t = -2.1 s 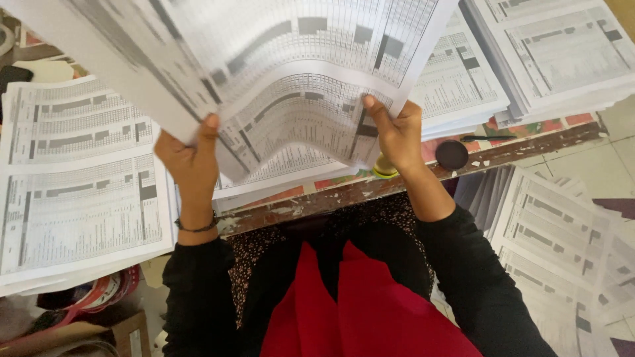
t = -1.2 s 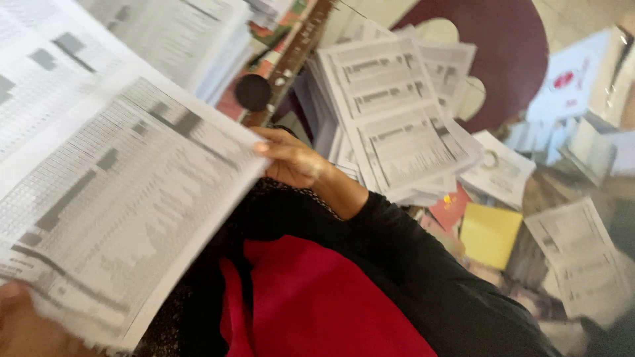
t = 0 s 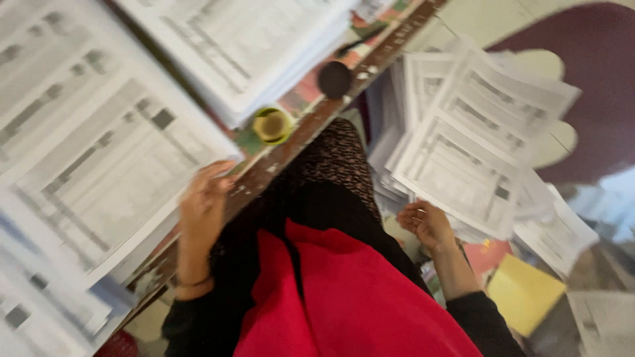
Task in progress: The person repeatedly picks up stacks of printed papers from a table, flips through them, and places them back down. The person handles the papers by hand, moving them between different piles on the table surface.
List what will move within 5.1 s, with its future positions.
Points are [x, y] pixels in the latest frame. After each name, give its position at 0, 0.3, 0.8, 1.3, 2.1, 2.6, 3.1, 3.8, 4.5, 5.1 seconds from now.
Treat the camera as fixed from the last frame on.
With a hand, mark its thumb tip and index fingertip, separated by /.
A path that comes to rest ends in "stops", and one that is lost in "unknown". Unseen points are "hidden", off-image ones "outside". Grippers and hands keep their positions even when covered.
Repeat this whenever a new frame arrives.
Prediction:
set of printed sheets: outside outside outside outside [138, 14] [68, 195] [90, 105] [41, 249] [84, 268] outside
left hand: [229, 178]/[235, 167] [285, 168]/[274, 139] [274, 168]/[268, 142] [260, 136]/[238, 91] [166, 243]/[115, 222] [97, 312]/[22, 325] outside [86, 354]/[119, 338] [77, 338]/[113, 328] outside
right hand: [418, 196]/[412, 203] [305, 161]/[298, 137] [298, 107]/[297, 96] outside [190, 68]/[166, 62] [143, 239]/[144, 242] [127, 108]/[131, 99] [143, 326]/[144, 327] [220, 204]/[236, 184] [207, 196]/[204, 179]

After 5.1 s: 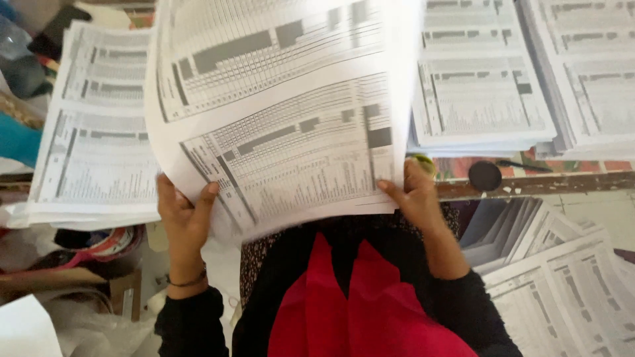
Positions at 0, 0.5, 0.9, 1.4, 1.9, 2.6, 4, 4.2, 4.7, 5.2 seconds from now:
set of printed sheets: [283, 99] [352, 31] [346, 37] [325, 48] [326, 120] [526, 181] [575, 287] stops
set of printed sheets: [590, 64] [590, 64] [590, 64] [590, 64] [590, 64] [590, 64] [590, 64] [590, 64] outside [558, 65]
left hand: [216, 183]/[194, 165] [246, 52]/outside [268, 62]/[245, 27] [266, 104]/[238, 86] [266, 165]/[247, 148] [467, 198]/[462, 187] [400, 199]/[412, 177] [401, 201]/[409, 177] [436, 171]/[442, 143] [430, 148]/[431, 147]
right hand: [382, 178]/[388, 167] [453, 76]/[456, 70] [425, 76]/[417, 76] [407, 113]/[397, 116] [414, 174]/[409, 159] [522, 273]/[541, 267] [430, 189]/[427, 175] [430, 182]/[428, 175] [595, 160]/[583, 138] [448, 151]/[451, 138]

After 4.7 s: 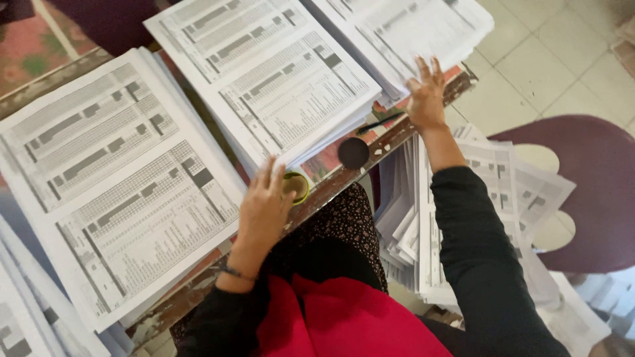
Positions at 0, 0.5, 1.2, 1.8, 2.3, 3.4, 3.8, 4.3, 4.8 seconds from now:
set of printed sheets: [407, 25] [260, 98] [16, 316] [34, 240] outside [63, 335] outside outside [21, 211]
left hand: [295, 191]/[283, 162] [273, 177]/[273, 175] [144, 307]/[142, 300] outside [239, 269]/[211, 248] [113, 350]/[124, 338] outside outside outside
right hand: [421, 92]/[402, 77] [293, 167]/[287, 154] [169, 296]/[157, 274] [198, 141]/[209, 136] [132, 191]/[128, 205] [238, 242]/[247, 239] [239, 240]/[236, 222] [173, 176]/[170, 150] [184, 175]/[189, 171]

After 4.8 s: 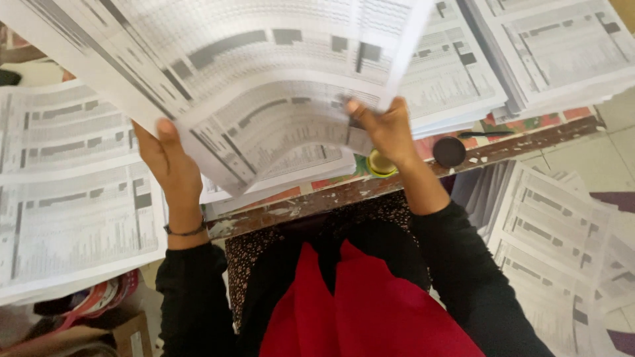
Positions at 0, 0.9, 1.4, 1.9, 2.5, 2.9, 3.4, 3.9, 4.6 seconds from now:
set of printed sheets: [268, 69] [476, 141] [557, 265] [562, 259] stops
set of printed sheets: [551, 30] [551, 30] [551, 30] [551, 30] [551, 30] [585, 57] [461, 51] [361, 74] [269, 117]
left hand: [161, 121]/[130, 86] [396, 187]/[397, 169] [390, 210]/[402, 193] [378, 204]/[380, 186] [372, 199]/[376, 177] [401, 179]/[398, 156] [377, 148]/[378, 143] [245, 213]/[243, 199] [148, 284]/[128, 262]
right hand: [342, 103]/[343, 102] [476, 242]/[486, 229] [508, 310]/[515, 311] [432, 238]/[441, 224] [446, 153]/[445, 141] [548, 120]/[534, 108] [401, 144]/[403, 120] [352, 126]/[329, 108] [308, 120]/[317, 113]

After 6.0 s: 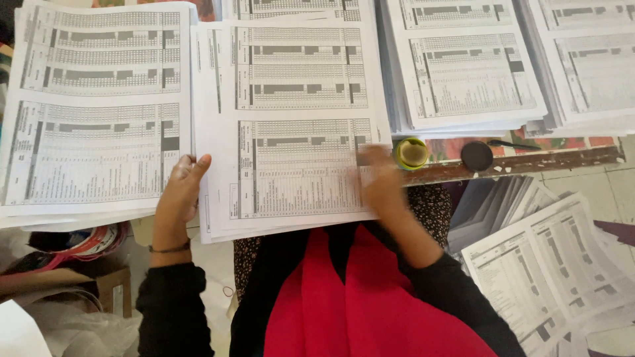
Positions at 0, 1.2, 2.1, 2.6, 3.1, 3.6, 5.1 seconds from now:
set of printed sheets: [293, 124] [345, 25] [422, 76] [533, 173] [547, 283] [556, 262] [556, 262]
set of printed sheets: [590, 45] [590, 45] hidden hidden hidden hidden [521, 56]
left hand: [203, 156]/[205, 163] [246, 33]/outside [271, 92]/[291, 99] [463, 205]/[473, 182] [436, 190]/[447, 186] [411, 188]/[416, 167] [425, 128]/[430, 122]
right hand: [341, 176]/[349, 159] [415, 78]/[418, 70] [480, 165]/[458, 151] [531, 265]/[530, 266] [521, 338]/[535, 341] [479, 229]/[506, 218] [440, 130]/[441, 115]

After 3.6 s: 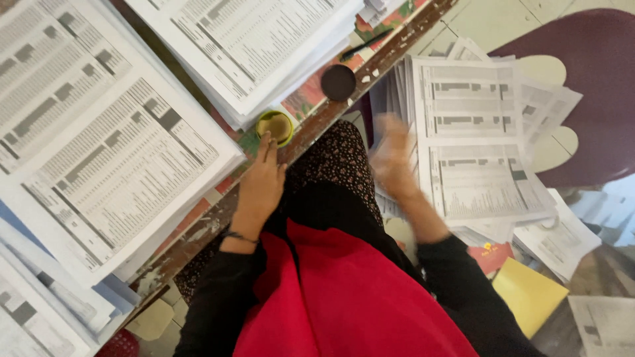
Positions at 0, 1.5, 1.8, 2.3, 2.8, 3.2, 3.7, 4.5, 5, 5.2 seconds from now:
set of printed sheets: hidden outside [148, 35] [71, 189] [53, 78] outside [87, 217] [53, 224] outside outside
left hand: [284, 168]/[276, 144] [241, 112]/[241, 103] [186, 214]/[128, 189] [94, 276]/[52, 280] outside [197, 222]/[170, 197] [65, 323]/[109, 294] [63, 310]/[53, 311] outside outside
right hand: [379, 149]/[392, 125] [259, 102]/[246, 88] [221, 51]/[203, 19] [145, 237]/[141, 233] [161, 31]/[170, 24] [9, 74]/[4, 89] [171, 313]/[166, 313] [220, 187]/[208, 173] [111, 102]/[114, 95] [122, 115]/[115, 99]

